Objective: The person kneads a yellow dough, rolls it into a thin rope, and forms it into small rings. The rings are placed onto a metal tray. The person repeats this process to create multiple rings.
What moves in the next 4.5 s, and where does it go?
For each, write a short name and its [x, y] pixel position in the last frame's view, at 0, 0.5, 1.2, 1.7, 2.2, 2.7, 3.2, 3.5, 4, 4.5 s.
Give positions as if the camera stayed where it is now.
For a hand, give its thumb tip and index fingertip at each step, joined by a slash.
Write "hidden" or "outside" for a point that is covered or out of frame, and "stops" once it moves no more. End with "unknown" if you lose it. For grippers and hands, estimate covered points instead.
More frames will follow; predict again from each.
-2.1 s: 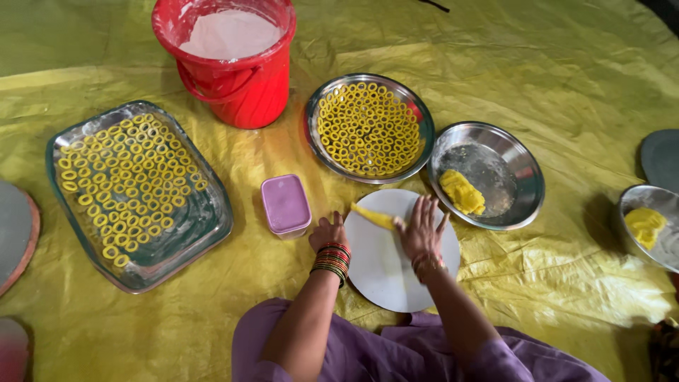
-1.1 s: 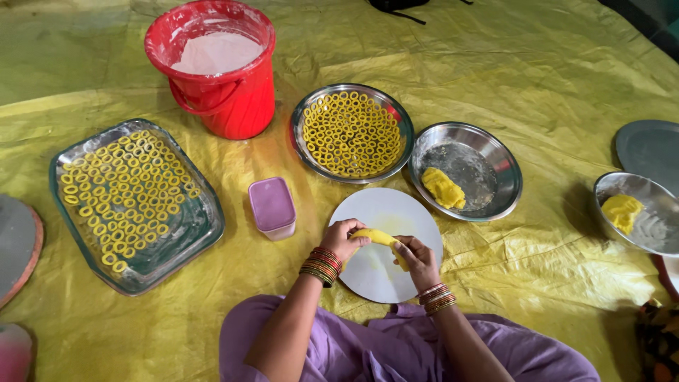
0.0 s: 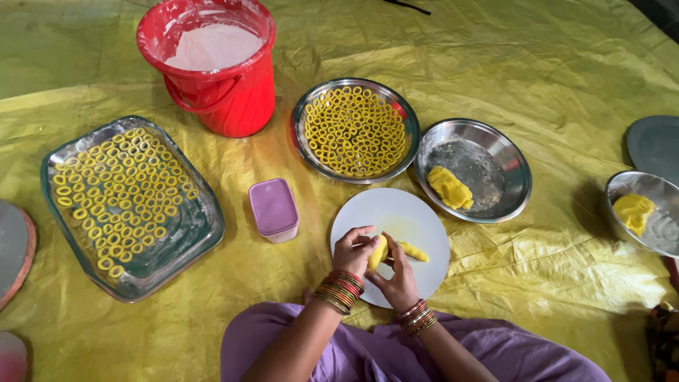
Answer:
yellow dough rope: [414, 251] [414, 251] [403, 275] [404, 241] [389, 260] [387, 264] [397, 263] [397, 263] [397, 263] hidden
thick curled piece of yellow dough: [378, 251] [413, 202] [393, 204] stops
left hand: [379, 238]/[374, 230] [359, 220]/[352, 210] [350, 255]/[349, 255] [352, 249]/[346, 246] [392, 269]/[391, 252] [357, 235]/[359, 230] [373, 240]/[368, 228] [384, 249]/[381, 235] [367, 230]/[359, 212] [361, 234]/[354, 222]
right hand: [365, 272]/[386, 234] [409, 218]/[422, 195] [371, 299]/[394, 262] [393, 236]/[432, 224] [393, 270]/[401, 251] [389, 268]/[391, 260] [409, 256]/[407, 242] [385, 265]/[390, 244] [396, 221]/[407, 193] [377, 308]/[398, 266]

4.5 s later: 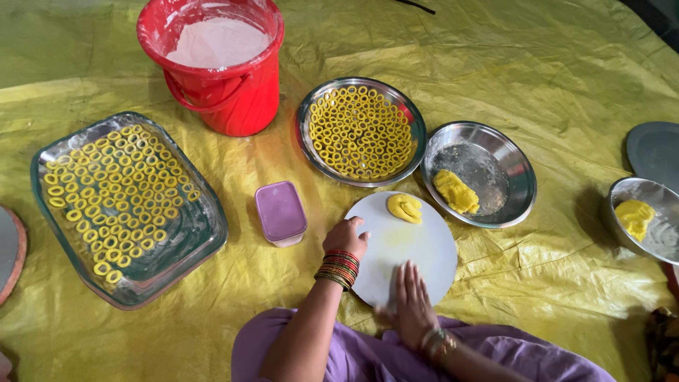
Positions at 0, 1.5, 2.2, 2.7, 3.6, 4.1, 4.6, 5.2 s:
yellow dough rope: hidden hidden [405, 283] [398, 289] hidden hidden [398, 238] [396, 244]
left hand: [368, 234]/[360, 222] [371, 216]/[361, 212] [369, 207]/[362, 212] [364, 204]/[357, 212] stops
right hand: [382, 308]/[403, 266] [390, 237]/[427, 224] [361, 293]/[386, 260] [351, 313]/[379, 278] [360, 263]/[394, 239] [355, 267]/[385, 238] [379, 246]/[418, 225] [378, 268]/[412, 243]

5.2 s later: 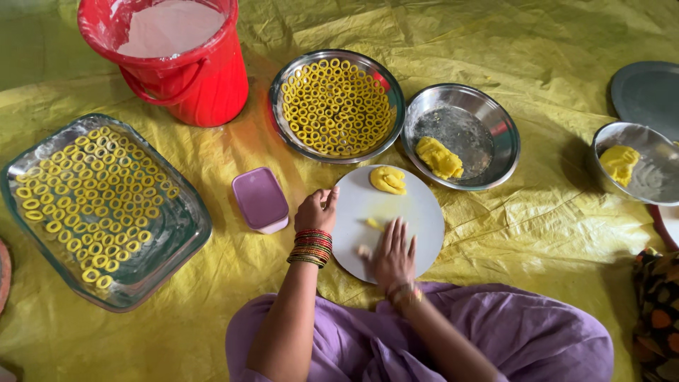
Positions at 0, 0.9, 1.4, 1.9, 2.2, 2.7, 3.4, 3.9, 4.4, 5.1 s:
yellow dough rope: [377, 224] [381, 247] [380, 252] [378, 257] [396, 233] [392, 230] [393, 223] [392, 220] [367, 248] [377, 253]
right hand: [362, 249]/[394, 221] [342, 271]/[369, 232] [330, 279]/[355, 238] [329, 282]/[354, 242] [339, 231]/[366, 196] [340, 231]/[358, 194] [343, 226]/[361, 193] [342, 226]/[358, 191] [348, 280]/[373, 240] [332, 277]/[354, 235]

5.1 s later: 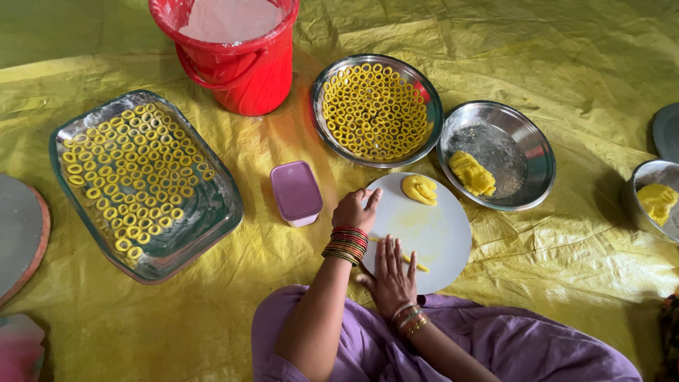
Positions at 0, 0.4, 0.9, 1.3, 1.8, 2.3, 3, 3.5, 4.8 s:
yellow dough rope: [404, 257] [406, 253] [401, 233] [396, 237] [399, 240] [401, 239] [412, 235] [415, 237] [408, 248]
right hand: [356, 274]/[383, 237] [357, 266]/[387, 232] [382, 242]/[419, 215] [378, 253]/[410, 227] [383, 260]/[414, 231] [386, 255]/[419, 228] [400, 245]/[435, 219] [406, 246]/[441, 219] [399, 291]/[428, 256]

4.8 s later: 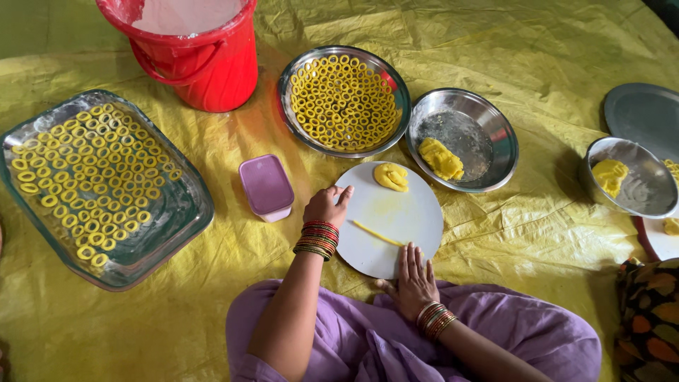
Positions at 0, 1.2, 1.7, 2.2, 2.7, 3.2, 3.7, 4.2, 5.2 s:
yellow dough rope: [384, 238] [392, 228] [391, 231] [393, 227] [394, 233] [400, 217] [401, 218] [405, 217] [395, 237]
left hand: [352, 186]/[342, 192] [347, 185]/[340, 192] [346, 185]/[337, 192] [348, 185]/[340, 193] [348, 186]/[339, 193] [348, 186]/[339, 194] [350, 186]/[340, 193] [351, 187]/[335, 182] [351, 189]/[331, 180]
right hand: [378, 280]/[405, 244] [392, 265]/[421, 237] [392, 271]/[420, 242] [394, 262]/[424, 236] [407, 271]/[436, 244] [394, 235]/[428, 212] [397, 234]/[432, 213] [403, 233]/[439, 214] [413, 268]/[448, 236]

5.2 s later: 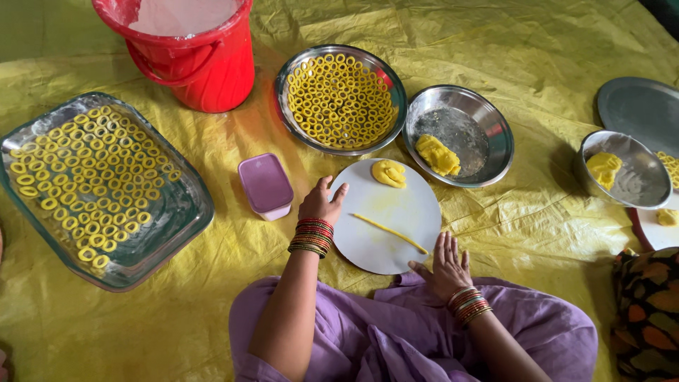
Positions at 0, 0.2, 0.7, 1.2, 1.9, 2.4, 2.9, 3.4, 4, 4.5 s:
yellow dough rope: [392, 232] [390, 231] [390, 221] [388, 223] [387, 207] [385, 229] [382, 209] [380, 209] [385, 204] [376, 229]
right hand: [410, 263]/[443, 231] [397, 269]/[424, 237] [387, 260]/[407, 228] [376, 265]/[404, 232] [379, 230]/[415, 208] [401, 247]/[436, 222] [376, 229]/[409, 206] [371, 238]/[404, 212] [389, 216]/[422, 192] [402, 243]/[440, 217]

